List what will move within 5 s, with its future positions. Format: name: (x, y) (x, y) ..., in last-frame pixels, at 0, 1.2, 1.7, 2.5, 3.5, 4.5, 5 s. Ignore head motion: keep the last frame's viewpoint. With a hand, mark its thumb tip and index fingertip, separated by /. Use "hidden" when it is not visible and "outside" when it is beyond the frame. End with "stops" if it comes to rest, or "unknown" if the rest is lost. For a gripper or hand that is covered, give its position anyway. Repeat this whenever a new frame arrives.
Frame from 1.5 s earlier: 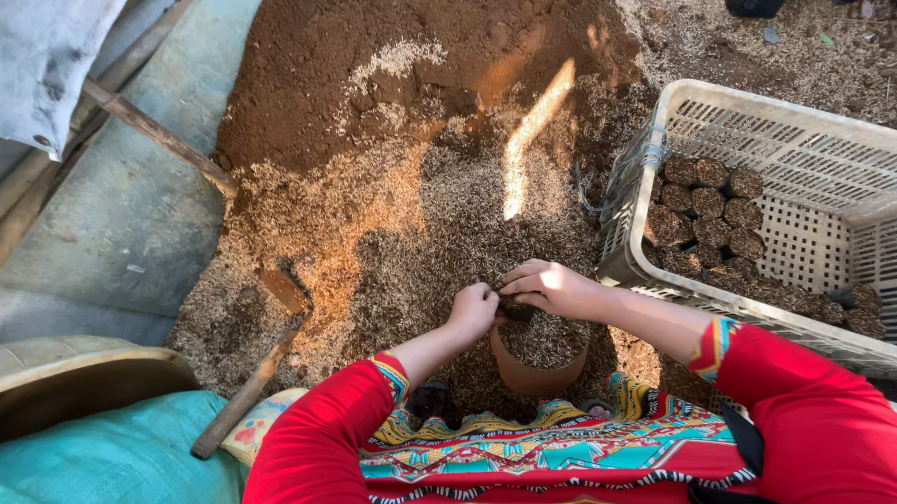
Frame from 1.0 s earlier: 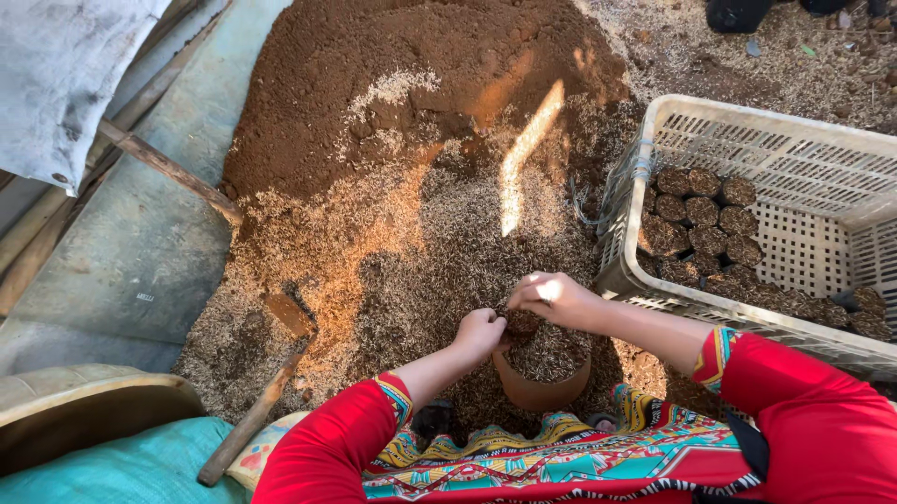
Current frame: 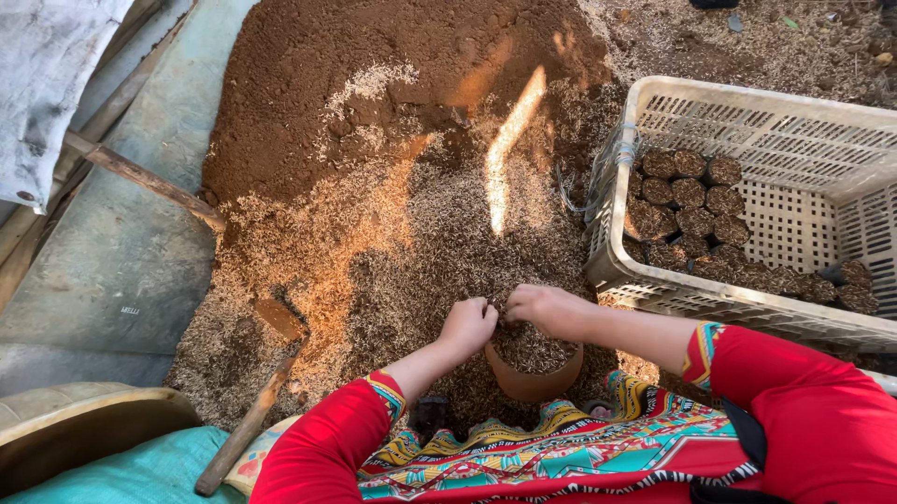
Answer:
small black polybag with soil mix: (510, 326) (508, 311) (513, 316) (524, 308) (694, 228) (651, 232) (651, 232)
small black polybag: hidden hidden hidden hidden hidden (420, 427) (430, 399)
left hand: (493, 305)/(487, 317) (499, 289)/(493, 283) (503, 293)/(484, 296) (504, 297)/(496, 285) (508, 301)/(516, 300) (391, 359)/(385, 360) (429, 389)/(429, 375)
right hand: (535, 320)/(511, 318) (510, 293)/(512, 284) (518, 302)/(524, 288) (517, 300)/(514, 289) (688, 227)/(693, 225) (661, 196)/(681, 180) (486, 309)/(489, 303)

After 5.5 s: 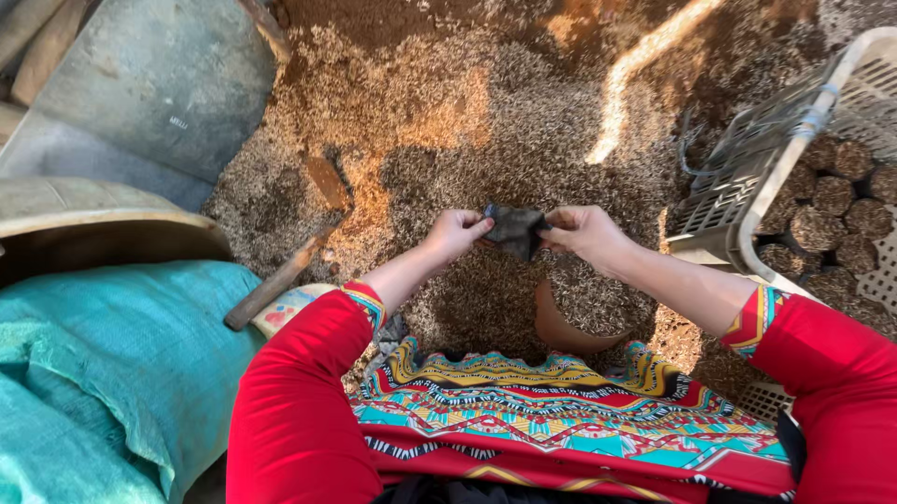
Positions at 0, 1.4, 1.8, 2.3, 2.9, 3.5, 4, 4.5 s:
small black polybag: (514, 230) (523, 194) (555, 199) (553, 199) (561, 217) (562, 211) (547, 215) (551, 214)
left hand: (492, 222)/(488, 230) (500, 192)/(511, 182) (544, 217)/(543, 189) (549, 216)/(545, 201) (535, 215)/(550, 205) (544, 216)/(553, 187) (535, 220)/(540, 192) (534, 219)/(542, 190)
right hand: (541, 234)/(538, 230) (545, 247)/(532, 204) (586, 196)/(572, 173) (581, 224)/(560, 214) (574, 235)/(564, 177) (577, 191)/(570, 177) (573, 237)/(548, 217) (553, 196)/(555, 193)

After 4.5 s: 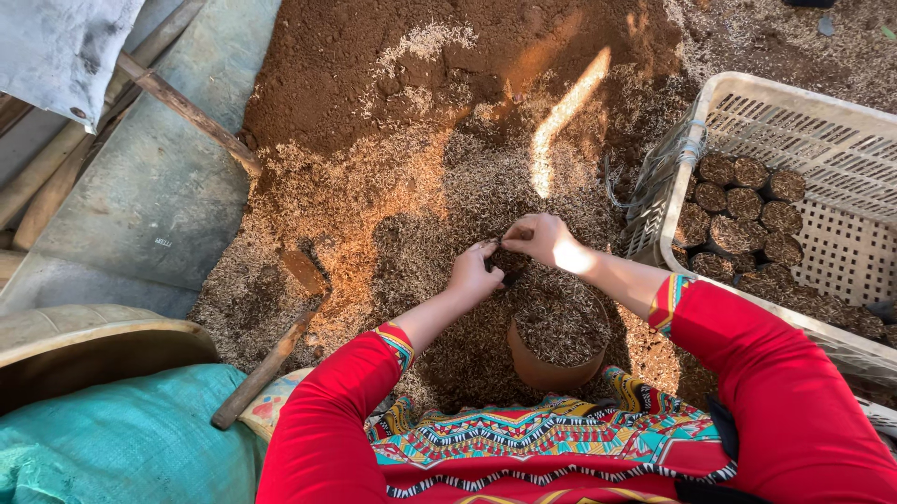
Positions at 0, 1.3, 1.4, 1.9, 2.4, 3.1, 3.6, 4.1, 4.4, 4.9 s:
small black polybag: (509, 263) (521, 265) (522, 267) (519, 273) (518, 265) (508, 274) (516, 273) (547, 290) (565, 314) (561, 329)
left hand: (496, 270)/(499, 242) (508, 273)/(510, 244) (508, 276)/(508, 245) (505, 280)/(504, 254) (504, 266)/(492, 253) (498, 263)/(496, 273) (496, 269)/(492, 273) (528, 287)/(527, 294) (548, 309)/(545, 316) (548, 312)/(539, 319)
right hand: (507, 246)/(510, 243) (541, 246)/(541, 224) (523, 247)/(524, 232) (538, 272)/(519, 264) (540, 276)/(541, 256) (521, 275)/(509, 267) (536, 293)/(529, 249) (567, 265)/(560, 248) (576, 318)/(559, 293) (573, 330)/(569, 326)

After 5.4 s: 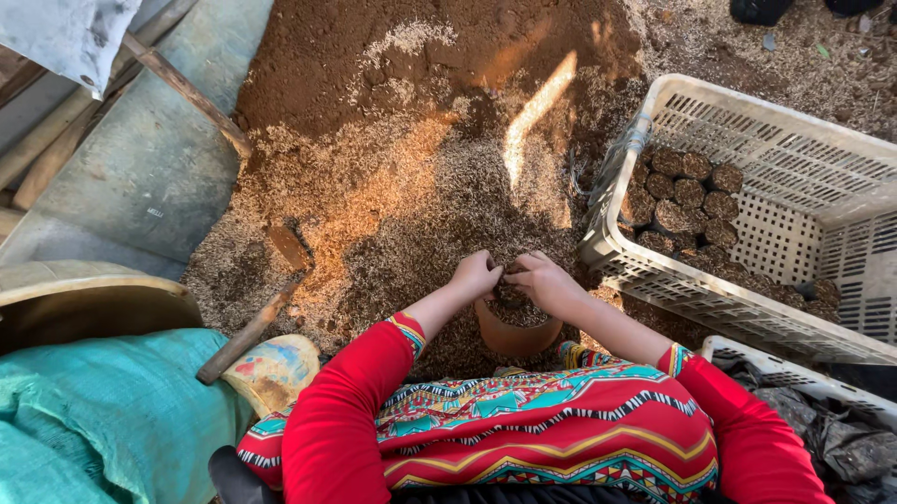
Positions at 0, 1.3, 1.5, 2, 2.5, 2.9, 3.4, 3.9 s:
left hand: (503, 266)/(492, 268) (509, 265)/(503, 265) (504, 268)/(496, 270) (507, 268)/(501, 267) (499, 270)/(494, 272) (503, 271)/(497, 272) (505, 274)/(497, 279) (505, 279)/(512, 289)
right hand: (518, 287)/(505, 274) (551, 308)/(544, 292) (549, 281)/(544, 272) (523, 280)/(520, 268) (523, 297)/(513, 288) (520, 286)/(514, 269) (517, 297)/(512, 289) (529, 281)/(526, 271)

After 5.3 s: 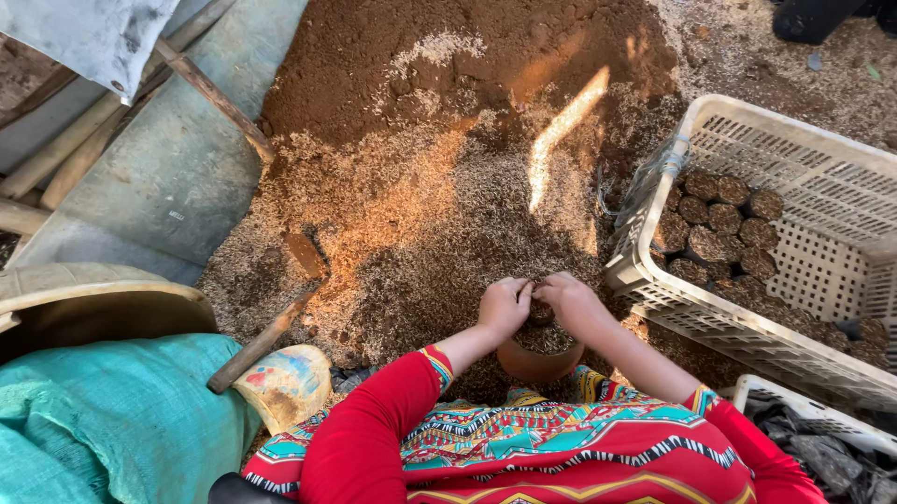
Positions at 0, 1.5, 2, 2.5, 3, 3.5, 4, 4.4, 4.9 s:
small black polybag: (538, 308) (544, 295) (539, 306) (544, 304) (542, 309) (555, 301) (550, 301) (725, 257) (762, 258)
left hand: (531, 284)/(530, 281) (529, 279)/(528, 283) (524, 294)/(513, 292) (535, 286)/(520, 297) (533, 289)/(526, 296) (550, 284)/(529, 272) (550, 277)/(545, 277) (553, 253)/(551, 274) (455, 290)/(455, 307)
right hand: (550, 300)/(537, 293) (564, 323)/(558, 309) (545, 299)/(537, 282) (561, 297)/(554, 286) (555, 305)/(543, 289) (567, 284)/(577, 272) (559, 285)/(559, 285) (767, 255)/(753, 252) (780, 244)/(775, 253)

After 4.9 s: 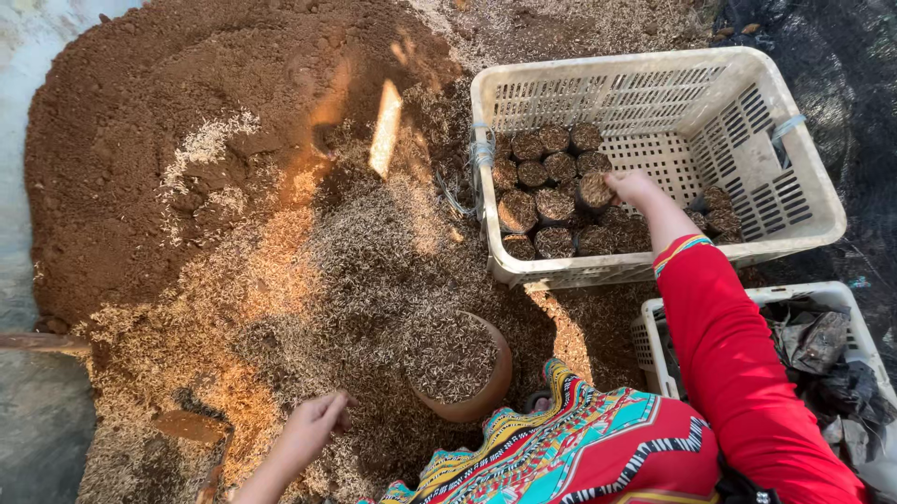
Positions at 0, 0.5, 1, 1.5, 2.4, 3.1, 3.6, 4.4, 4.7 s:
small black polybag: (596, 192) (588, 211) (549, 241) stops
small black polybag: hidden hidden hidden hidden hidden outside (307, 489) (297, 408) (268, 358)
left hand: (347, 396)/(359, 410) (355, 411)/(361, 412) (311, 435)/(294, 434) outside outside outside (303, 503)/(286, 490) (263, 384)/(252, 375) (262, 407)/(250, 359)
right hand: (601, 174)/(603, 181) (582, 204)/(593, 199) (568, 184)/(575, 173) (321, 389)/(288, 397) (388, 385)/(369, 376) (412, 367)/(396, 356) (416, 373)/(404, 364) (270, 406)/(275, 397) (261, 377)/(268, 369)

